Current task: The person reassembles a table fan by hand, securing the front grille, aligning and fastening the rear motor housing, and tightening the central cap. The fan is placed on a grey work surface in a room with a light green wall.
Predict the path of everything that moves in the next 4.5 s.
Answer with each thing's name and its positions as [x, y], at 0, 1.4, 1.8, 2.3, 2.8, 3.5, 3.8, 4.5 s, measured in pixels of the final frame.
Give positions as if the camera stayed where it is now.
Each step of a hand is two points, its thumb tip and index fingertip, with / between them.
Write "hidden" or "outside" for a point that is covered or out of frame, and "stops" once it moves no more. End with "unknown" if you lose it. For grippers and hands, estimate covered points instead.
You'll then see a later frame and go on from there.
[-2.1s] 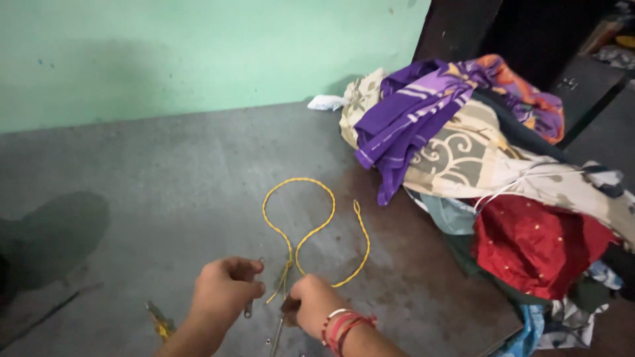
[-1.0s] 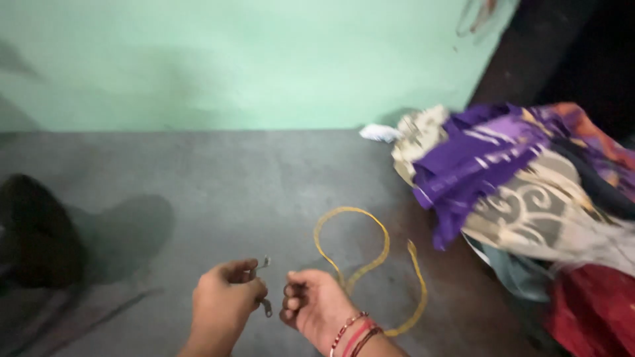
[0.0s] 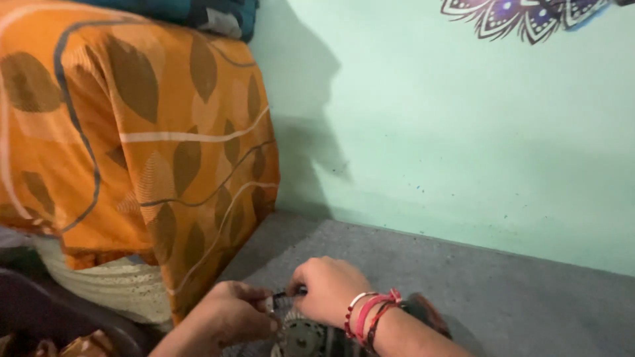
small metal bracket: [272, 302] [263, 300] [259, 304] [258, 289] [267, 289] [262, 296] stops
left hand: [271, 325]/[271, 305] [265, 318]/[265, 318] [253, 321]/[268, 307] [248, 305]/[270, 295] [259, 309]/[272, 296] [264, 307]/[257, 291] stops
right hand: [298, 306]/[294, 295] [295, 300]/[294, 302] [297, 296]/[290, 298] [264, 294]/[272, 281] [272, 288]/[272, 282] [284, 313]/[287, 296] [286, 331]/[279, 314] [276, 327]/[281, 305]

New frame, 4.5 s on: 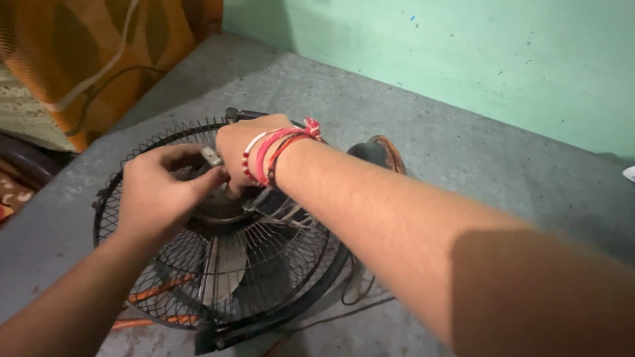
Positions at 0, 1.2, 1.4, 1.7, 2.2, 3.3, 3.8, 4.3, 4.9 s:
small metal bracket: [211, 158] [215, 160] [213, 156] [217, 159] [213, 160] [224, 164] [226, 169] [237, 177] [229, 183]
left hand: [223, 173]/[205, 150] [229, 177]/[200, 156] [231, 175]/[199, 148] [229, 177]/[201, 153] [230, 186]/[195, 151] [204, 166]/[207, 157] [206, 165]/[203, 154] [209, 166]/[213, 164] [210, 170]/[215, 171]
right hand: [238, 196]/[244, 168] [246, 194]/[248, 172] [245, 183]/[244, 169] [250, 194]/[248, 173] [231, 161]/[232, 155] [231, 99]/[224, 97] [213, 112]/[207, 111] [212, 164]/[215, 151] [210, 158]/[224, 143]

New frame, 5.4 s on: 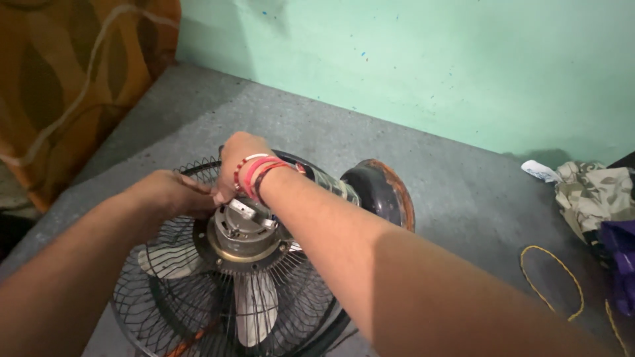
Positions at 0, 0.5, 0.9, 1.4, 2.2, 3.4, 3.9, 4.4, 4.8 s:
left hand: [220, 200]/[216, 201] [219, 204]/[214, 205] [213, 204]/[214, 207] [217, 208]/[213, 205] [211, 206]/[216, 207] [215, 206]/[217, 208] [212, 207]/[215, 207] [211, 209]/[215, 207] [216, 214]/[216, 206]
right hand: [223, 200]/[231, 181] [218, 198]/[223, 177] [217, 200]/[217, 181] [200, 183]/[202, 179] [202, 179]/[210, 172] [219, 204]/[223, 181] [212, 203]/[218, 197] [213, 192]/[216, 186] [213, 197]/[213, 191]

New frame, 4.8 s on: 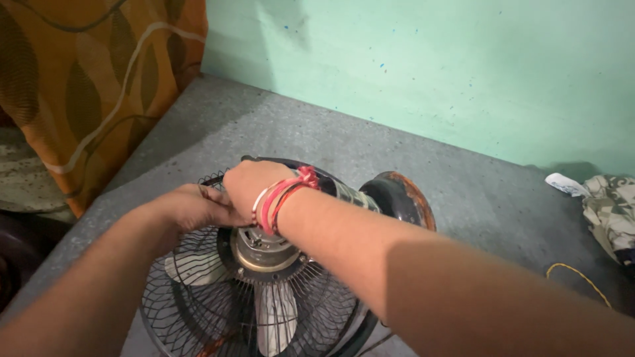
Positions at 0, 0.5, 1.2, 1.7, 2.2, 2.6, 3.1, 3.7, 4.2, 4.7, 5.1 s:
left hand: [247, 225]/[246, 217] [243, 229]/[245, 216] [244, 228]/[233, 200] [244, 226]/[231, 199] [244, 229]/[231, 202] [244, 229]/[233, 202] [244, 229]/[233, 205] [243, 229]/[236, 207] [243, 231]/[231, 206] [245, 230]/[227, 203] [243, 232]/[231, 206]
right hand: [245, 209]/[244, 202] [246, 214]/[251, 208] [247, 216]/[253, 205] [232, 210]/[246, 197] [230, 221]/[250, 201] [237, 218]/[250, 202] [237, 215]/[246, 206] [247, 216]/[254, 203] [245, 222]/[250, 205] stops

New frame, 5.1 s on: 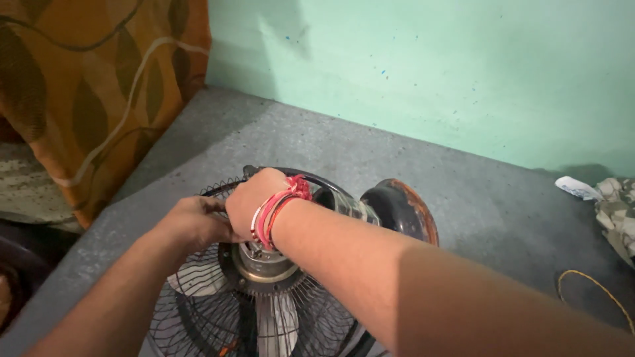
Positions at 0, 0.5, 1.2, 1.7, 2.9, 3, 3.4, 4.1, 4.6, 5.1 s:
small silver screw: hidden hidden hidden hidden hidden hidden hidden [247, 210] [264, 211] [298, 177]
left hand: [245, 239]/[234, 213] [244, 236]/[233, 213] [234, 216]/[237, 207] [240, 220]/[240, 216] [233, 211]/[244, 208] [233, 206]/[242, 187] [246, 216]/[233, 218] [235, 172]/[267, 155] [206, 177]/[284, 163] [270, 191]/[267, 177]
right hand: [243, 227]/[252, 215] [242, 226]/[243, 207] [232, 171]/[265, 182] [267, 195]/[279, 191] [272, 236]/[279, 225] [270, 226]/[275, 217] [285, 171]/[277, 160] [258, 160]/[242, 141] [271, 222]/[269, 216] [308, 176]/[315, 177]

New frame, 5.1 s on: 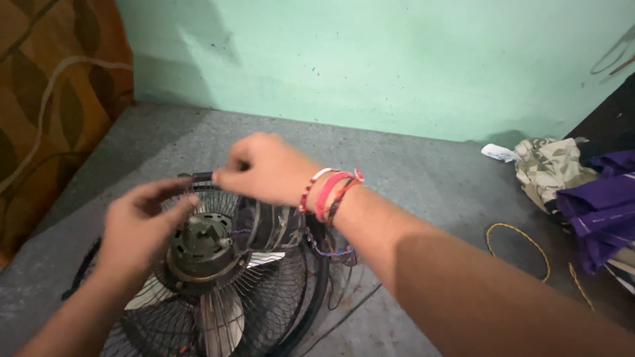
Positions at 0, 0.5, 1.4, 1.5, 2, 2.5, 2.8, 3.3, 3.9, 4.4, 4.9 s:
small metal bracket: [201, 229] hidden hidden hidden [193, 233] [194, 241] [196, 237] [200, 235] [207, 232] [210, 232] [214, 233]
small silver screw: [214, 181] [220, 218] [187, 207] [173, 228] [211, 235] [217, 246] [216, 243] [217, 237] [212, 237] [209, 237] [225, 237]
left hand: [192, 200]/[190, 186] [228, 253]/[225, 242] [201, 250]/[201, 200] [194, 252]/[200, 212] [193, 238]/[201, 219] [191, 235]/[204, 225] [191, 233]/[202, 224] [195, 233]/[202, 219] [197, 233]/[204, 219] [200, 233]/[209, 218] [204, 232]/[211, 219]
right hand: [223, 179]/[234, 179] [229, 216]/[229, 211] [196, 222]/[197, 230] [181, 234]/[178, 237] [216, 236]/[220, 235] [222, 240]/[232, 240] [223, 242]/[231, 242] [221, 241]/[225, 237] [221, 259]/[223, 249] [184, 270]/[218, 244] [206, 252]/[235, 235]

